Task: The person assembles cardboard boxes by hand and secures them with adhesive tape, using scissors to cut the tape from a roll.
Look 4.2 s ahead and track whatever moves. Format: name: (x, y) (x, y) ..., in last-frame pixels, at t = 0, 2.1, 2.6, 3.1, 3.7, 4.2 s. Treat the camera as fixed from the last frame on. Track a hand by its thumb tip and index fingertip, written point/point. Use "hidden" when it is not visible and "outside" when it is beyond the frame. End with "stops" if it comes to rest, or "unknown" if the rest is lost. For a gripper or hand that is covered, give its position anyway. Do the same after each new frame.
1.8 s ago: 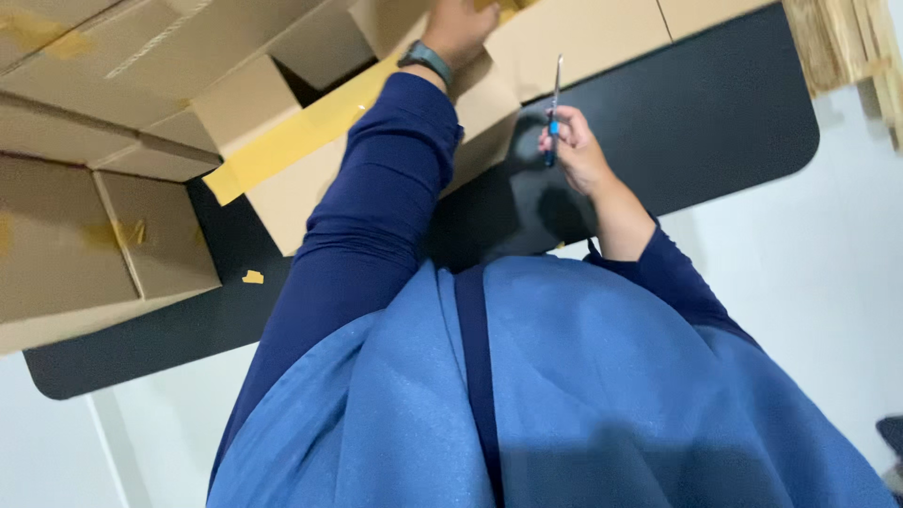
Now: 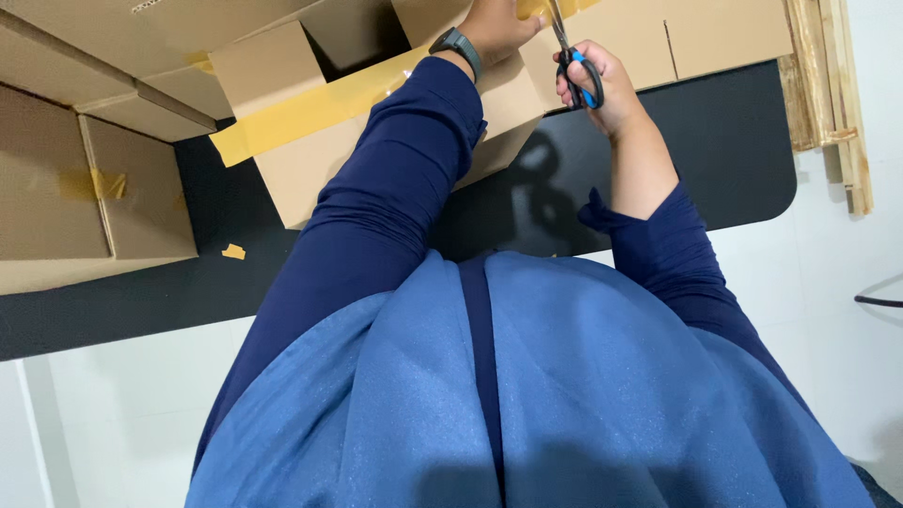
brown cardboard box: (374, 106) (374, 106) (374, 106) (374, 106) (378, 120) (385, 121)
blue-handled scissors: (570, 59) (545, 138) stops
roll of tan packing tape: hidden (569, 8) (601, 120) (587, 146) stops
left hand: (543, 16)/outside (539, 33)/(555, 15) unknown
right hand: (570, 65)/(558, 60) (574, 8)/outside (601, 124)/(601, 96) (513, 53)/(529, 53) (500, 43)/(511, 19) (530, 7)/outside

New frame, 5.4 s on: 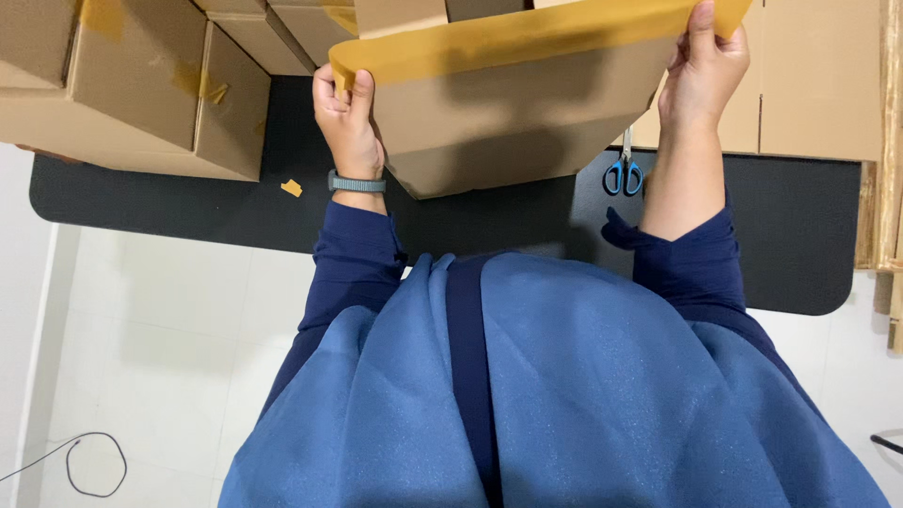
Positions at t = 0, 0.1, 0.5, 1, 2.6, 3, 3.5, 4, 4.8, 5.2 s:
brown cardboard box: (508, 92) (509, 91) (503, 91) (507, 90) (499, 77) (500, 78) (496, 82) (504, 75) stops
long strip of tan tape: (536, 37) (537, 35) (524, 40) (535, 41) (518, 35) (512, 42) (494, 45) (510, 30) (520, 28) (516, 34)
left hand: (363, 73)/(349, 71) (362, 74)/(351, 71) (313, 77)/(326, 65) (382, 83)/(304, 46) (373, 68)/(314, 47) (377, 68)/(317, 47) (361, 60)/(309, 43) (362, 46)/(298, 4) (363, 49)/(327, 1) (365, 50)/outside
right hand: (706, 5)/(700, 24) (707, 5)/(700, 12) (714, 8)/outside (663, 30)/outside (726, 31)/(642, 14) (632, 23)/(655, 8) (624, 29)/(655, 6) (638, 15)/outside (655, 5)/outside (647, 13)/outside

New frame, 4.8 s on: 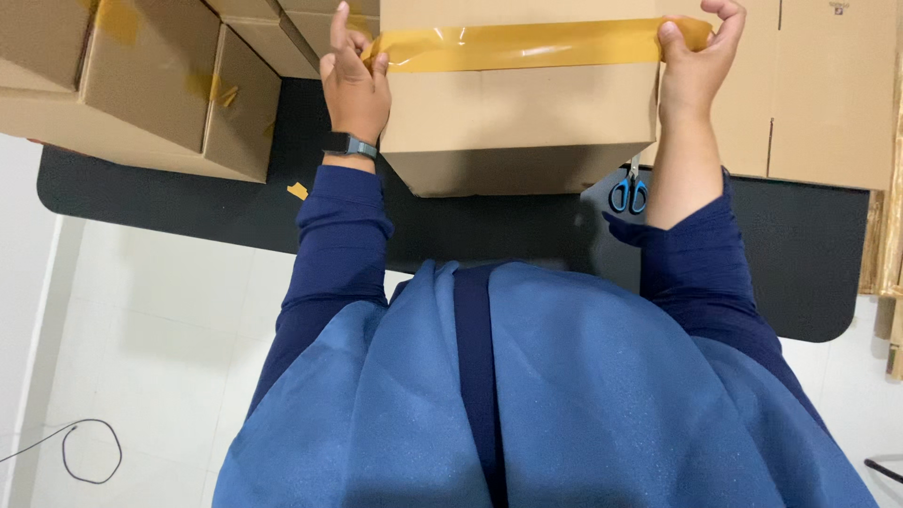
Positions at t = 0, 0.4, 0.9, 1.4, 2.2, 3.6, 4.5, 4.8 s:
brown cardboard box: (518, 87) (514, 87) (517, 87) (508, 85) (514, 85) (508, 88) (568, 129) (557, 146)
long strip of tan tape: (531, 45) (527, 51) (526, 46) (511, 47) (515, 51) (509, 42) hidden hidden
left hand: (373, 58)/(339, 12) (375, 59)/(329, 7) (372, 61)/(374, 3) (417, 66)/(438, 41) (453, 75)/(421, 37) (367, 75)/(417, 74) (392, 105)/(442, 103) (389, 95)/(430, 82)
right hand: (667, 29)/(705, 11) (659, 35)/(694, 19) (659, 20)/(693, 6) (631, 29)/(652, 5) (534, 67)/(548, 27) (634, 55)/(611, 65) (754, 120)/(686, 114) (739, 119)/(680, 112)

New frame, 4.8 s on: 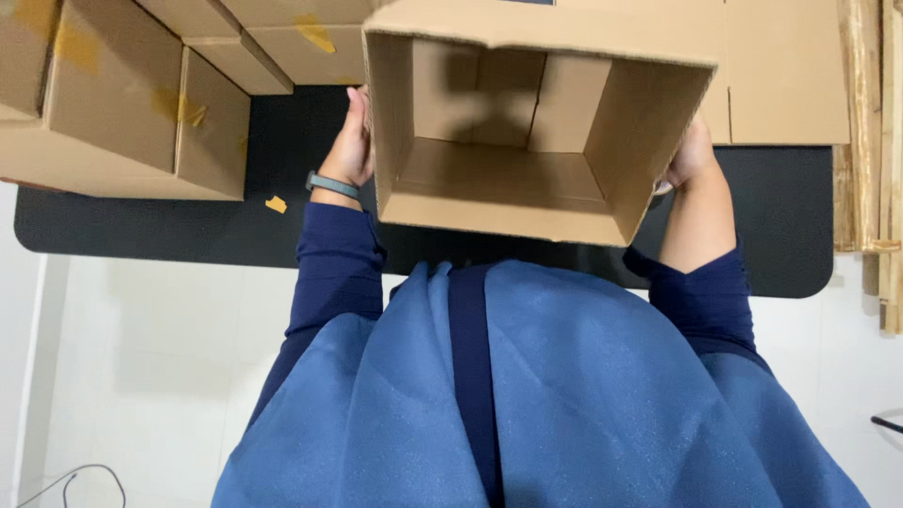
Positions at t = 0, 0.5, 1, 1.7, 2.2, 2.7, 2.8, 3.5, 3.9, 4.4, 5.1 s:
brown cardboard box: (522, 127) (480, 111) (476, 99) (470, 114) (472, 117) (476, 112) (474, 115) (482, 130) (492, 128) stops
left hand: (352, 92)/(392, 78) (359, 122)/(359, 99) (326, 143)/(347, 100) (404, 189)/(384, 152) (402, 159)/(354, 132) (455, 177)/(448, 149) (457, 180)/(449, 152) (442, 176)/(442, 151) (499, 168)/(484, 116) (509, 166)/(483, 110) (536, 183)/(525, 128)
right hand: (690, 80)/(636, 83) (616, 70)/(571, 84) (610, 90)/(600, 57) (572, 159)/(568, 152) (563, 138)/(601, 110) (566, 142)/(571, 131) (565, 122)/(575, 101) (512, 140)/(511, 111) (522, 145)/(525, 111) (532, 157)/(537, 119) (652, 218)/(655, 192)

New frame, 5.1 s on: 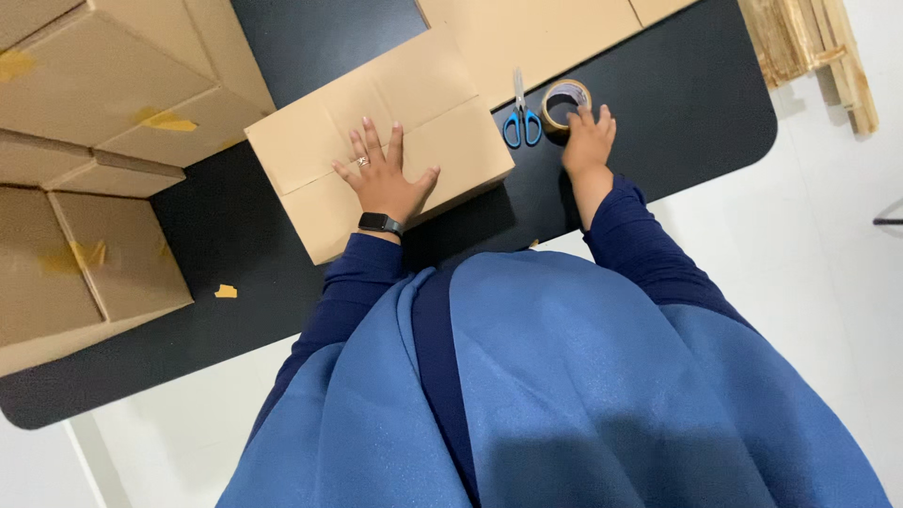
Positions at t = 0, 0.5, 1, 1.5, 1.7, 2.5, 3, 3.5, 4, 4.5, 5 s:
roll of tan packing tape: (566, 107) (496, 52) (371, 155) (372, 156) (371, 154) (391, 151) (351, 207) (293, 256) (363, 204) (440, 153) (430, 110)
left hand: (435, 173)/(398, 124) (420, 165)/(391, 130) (374, 173)/(347, 150) (347, 150)/(348, 143) (346, 151)/(348, 152) (235, 161)/(248, 165) (174, 181)/(197, 181) (268, 173)/(266, 195) (160, 148)/(173, 146) (148, 178)/(180, 175) (218, 169)/(226, 172)
right hand: (575, 142)/(568, 116) (511, 85)/(509, 68) (373, 165)/(368, 153) (369, 168)/(359, 158) (367, 165)/(362, 158) (424, 157)/(417, 154) (426, 132)/(432, 122) (377, 259)/(341, 206) (405, 185)/(361, 174) (437, 143)/(425, 161) (431, 88)/(422, 87)

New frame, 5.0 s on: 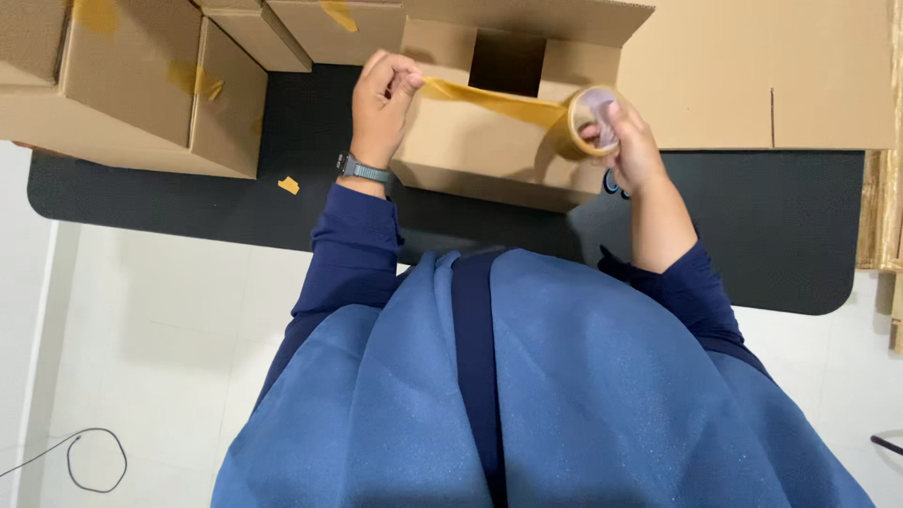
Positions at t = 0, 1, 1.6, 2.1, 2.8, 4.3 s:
blue-handled scissors: (615, 181) (615, 181) (615, 181) (615, 181) (650, 163) (618, 126)
roll of tan packing tape: (587, 123) (542, 161) (577, 169) (571, 170) (567, 164) (563, 169)
left hand: (421, 71)/(418, 78) (517, 116)/(513, 101) (562, 139)/(529, 96) (563, 139)/(563, 102) (565, 129)/(562, 86) (562, 142)/(567, 95)
right hand: (610, 103)/(595, 100) (553, 141)/(543, 149) (573, 158)/(564, 153) (567, 156)/(560, 159) (630, 187)/(648, 186) (626, 156)/(608, 139)

